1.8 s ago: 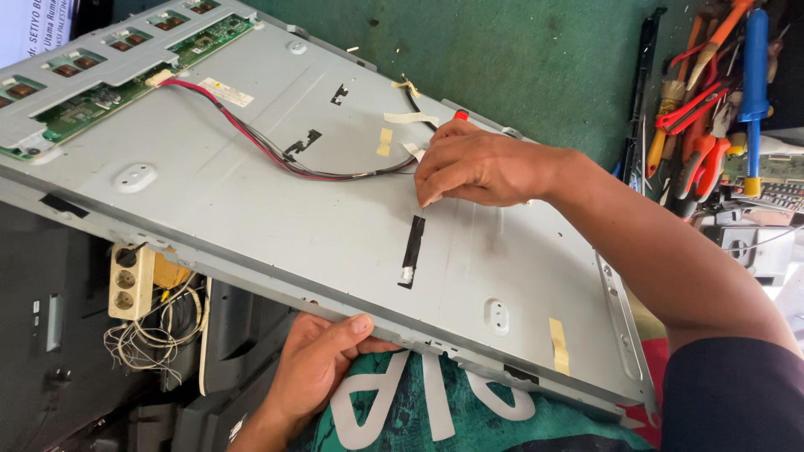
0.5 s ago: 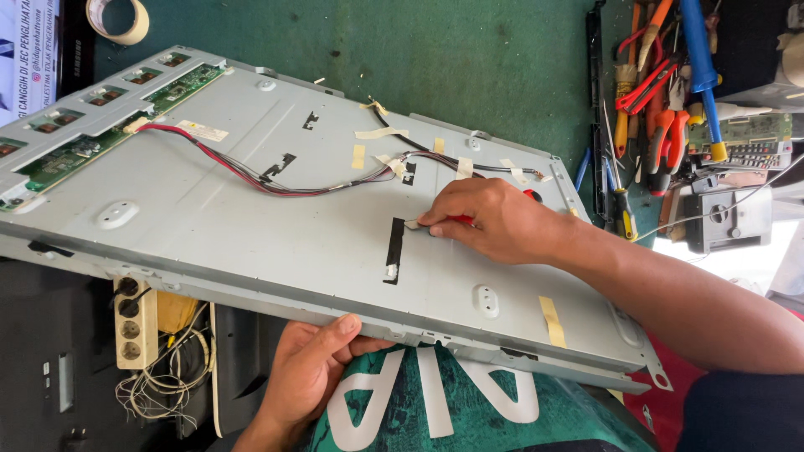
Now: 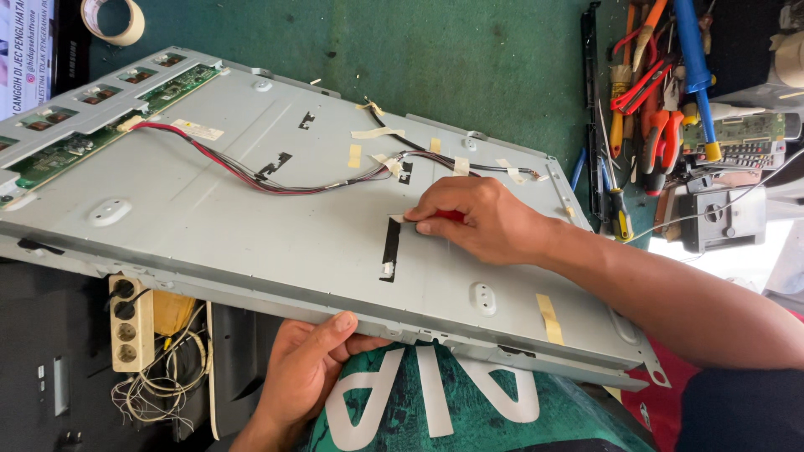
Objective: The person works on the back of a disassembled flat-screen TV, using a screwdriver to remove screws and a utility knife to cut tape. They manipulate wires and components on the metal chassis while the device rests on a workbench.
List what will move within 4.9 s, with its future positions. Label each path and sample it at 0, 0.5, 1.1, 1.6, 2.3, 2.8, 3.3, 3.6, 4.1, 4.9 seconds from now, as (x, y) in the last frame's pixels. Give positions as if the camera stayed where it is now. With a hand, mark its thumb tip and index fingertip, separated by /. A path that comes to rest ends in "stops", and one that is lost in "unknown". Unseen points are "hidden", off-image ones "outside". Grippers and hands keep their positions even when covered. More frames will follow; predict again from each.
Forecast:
grey metal TV chassis panel: (312, 207) (304, 209) (297, 215) (294, 217) (298, 215) (300, 214) (299, 217) (302, 216) (304, 217) (295, 222)
red utility knife: (452, 217) (437, 203) (425, 201) (458, 150) (413, 218) (429, 208) (462, 182) (480, 200) (513, 235) (496, 241)
left hand: (353, 321)/(383, 331) (359, 322)/(389, 325) (368, 320)/(338, 371) (368, 320)/(333, 372) (360, 322)/(393, 321) (359, 322)/(392, 329) (358, 322)/(391, 323) (358, 320)/(389, 320) (361, 319)/(390, 312) (367, 318)/(363, 356)
right hand: (421, 232)/(414, 230) (416, 225)/(405, 222) (410, 225)/(407, 229) (406, 232)/(399, 231) (424, 233)/(408, 225) (420, 223)/(411, 231) (460, 196)/(449, 208) (444, 206)/(431, 212) (413, 224)/(408, 237) (412, 232)/(415, 244)

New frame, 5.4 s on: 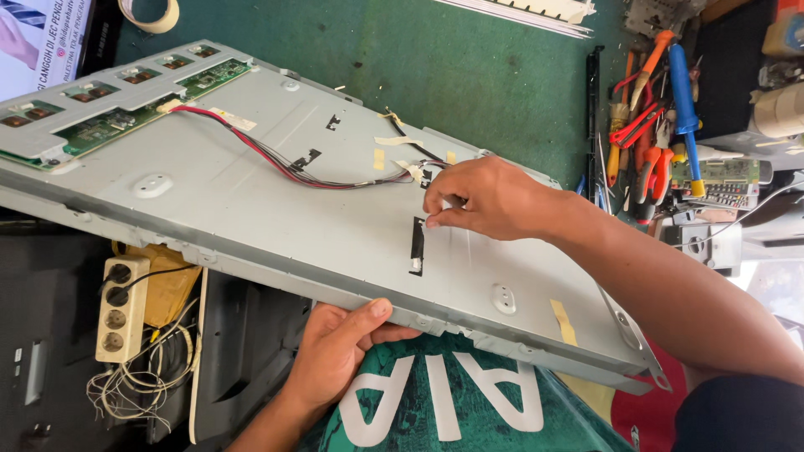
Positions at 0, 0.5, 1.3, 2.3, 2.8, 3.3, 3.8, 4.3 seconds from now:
red utility knife: (455, 202) (470, 153) (430, 213) (452, 217) (470, 153) (465, 162) (448, 199) (639, 209)
strip of black tape: (418, 240) (416, 244) (416, 243) (420, 236) (415, 251) (414, 252) (443, 203) hidden
left hand: (389, 305)/(405, 328) (382, 306)/(412, 309) (378, 305)/(404, 300) (378, 307)/(405, 299) (381, 304)/(406, 298) (379, 306)/(405, 299) (381, 307)/(407, 308) (376, 302)/(402, 293)
right hand: (432, 231)/(436, 226) (429, 233)/(419, 232) (433, 224)/(418, 238) (450, 231)/(433, 230) (427, 250)/(420, 248) (419, 255)/(426, 249) (460, 212)/(429, 219) (608, 175)/(598, 173)

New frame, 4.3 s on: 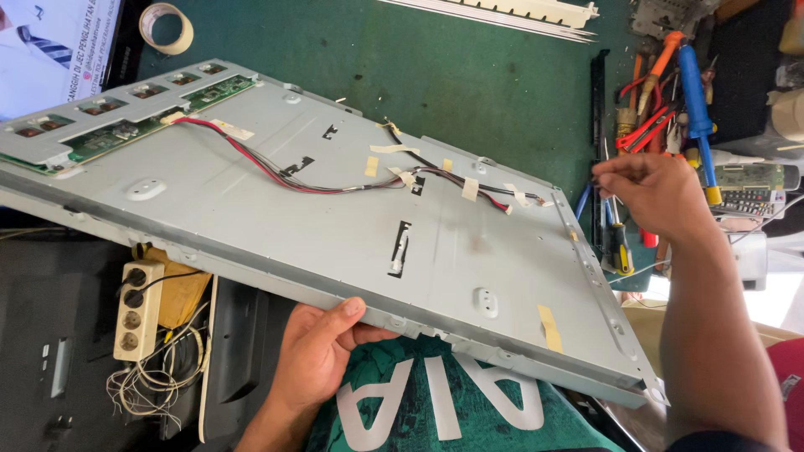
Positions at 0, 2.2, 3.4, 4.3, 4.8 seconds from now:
grey metal TV chassis panel: (327, 210) (379, 202) (332, 219) (327, 218) (324, 212)
blue-handled flush cutters: (593, 201) (634, 199) (698, 197) (677, 202) (458, 216)
left hand: (359, 309)/(388, 301) (350, 289)/(329, 227) (362, 312)/(383, 287) (366, 316)/(396, 310) (374, 317)/(360, 372)
right hand: (607, 184)/(598, 182) (620, 194)/(621, 196) (704, 178)/(690, 168) (704, 153)/(668, 162) (495, 241)/(460, 231)

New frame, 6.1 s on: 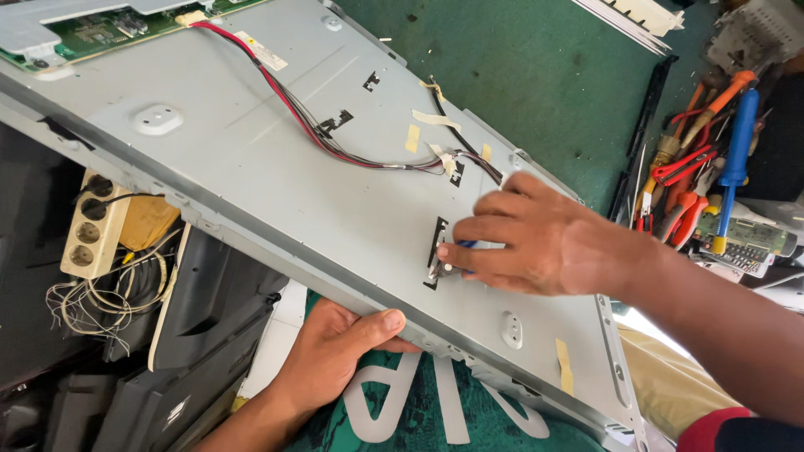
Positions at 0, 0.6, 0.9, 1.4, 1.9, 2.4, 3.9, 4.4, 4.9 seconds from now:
grey metal TV chassis panel: (352, 182) (356, 181) (350, 178) (342, 179) (351, 179) (356, 180) (359, 179) (364, 186) (378, 188)
blue-handled flush cutters: (457, 255) (481, 278) (469, 270) (454, 242) (468, 236) (473, 281) (479, 279) (491, 265) (473, 254)
left hand: (404, 322)/(432, 320) (407, 325)/(432, 313) (407, 325)/(429, 293) (405, 327)/(430, 305) (407, 328)/(427, 300) (406, 327)/(429, 311) (397, 320)/(419, 296) (392, 316)/(411, 309) (389, 313)/(406, 290)
right hand: (475, 284)/(446, 264) (482, 302)/(460, 270) (473, 302)/(453, 266) (462, 282)/(431, 262) (470, 247)/(443, 257) (476, 300)/(455, 270) (462, 295)/(445, 269) (504, 289)/(494, 247) (493, 281)/(486, 260)

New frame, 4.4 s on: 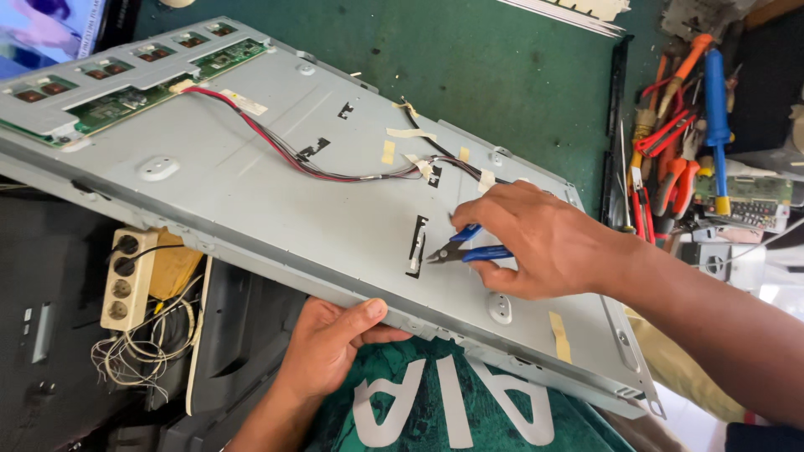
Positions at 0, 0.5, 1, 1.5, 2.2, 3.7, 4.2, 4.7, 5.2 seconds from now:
grey metal TV chassis panel: (339, 198) (351, 197) (353, 196) (353, 199) (341, 196) (351, 207) (359, 205) stops
blue-handled flush cutters: (462, 249) (443, 241) (446, 232) (448, 264) (457, 255) (475, 258) (478, 259) (475, 262) (463, 264)
left hand: (381, 311)/(401, 305) (377, 309)/(394, 288) (374, 310)/(392, 296) (378, 306)/(395, 285) (389, 303)/(407, 278) (415, 318)/(426, 291) (413, 312)/(376, 353) (411, 310)/(423, 323) (404, 312)/(412, 329)
right hand: (478, 269)/(462, 231) (465, 262)/(456, 245) (461, 237)/(482, 237) (450, 285)/(481, 283) (465, 291)/(479, 271) (487, 293)/(484, 273) (514, 277)/(495, 266) (517, 273)/(521, 286) (498, 281)/(502, 277)

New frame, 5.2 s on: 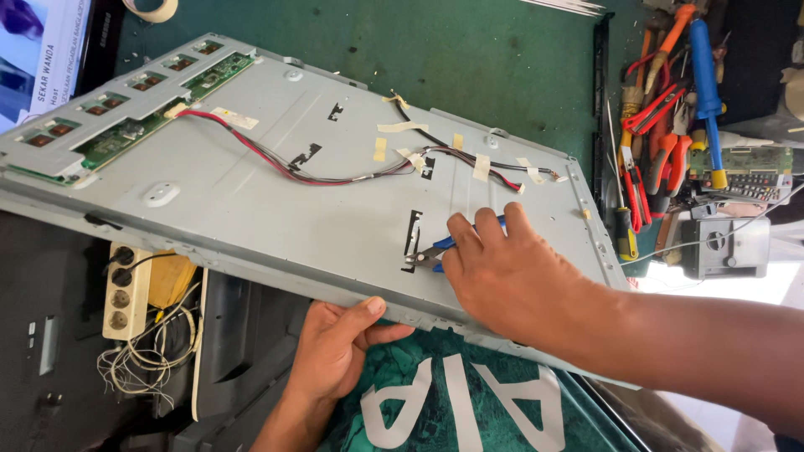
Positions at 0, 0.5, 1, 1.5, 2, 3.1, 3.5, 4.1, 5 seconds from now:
grey metal TV chassis panel: (333, 201) (331, 207) (329, 204) (332, 201) (331, 202) (333, 203) (335, 199) (326, 132) (338, 44)
blue-handled flush cutters: (440, 254) (442, 261) (449, 257) (451, 255) (453, 267) (441, 260) (499, 243) (645, 239) (778, 43)
left hand: (382, 305)/(391, 322) (383, 310)/(402, 293) (389, 309)/(365, 345) (390, 306)/(351, 349) (389, 307)/(373, 346) (388, 308)/(382, 341) (387, 308)/(345, 351) (421, 217)/(445, 208) (473, 129)/(464, 53)
right hand: (476, 269)/(479, 265) (448, 283)/(482, 300) (472, 276)/(486, 270) (465, 281)/(488, 268) (453, 288)/(490, 293) (485, 274)/(490, 282) (490, 266)/(539, 278) (604, 268)/(633, 252) (658, 122)/(744, 108)

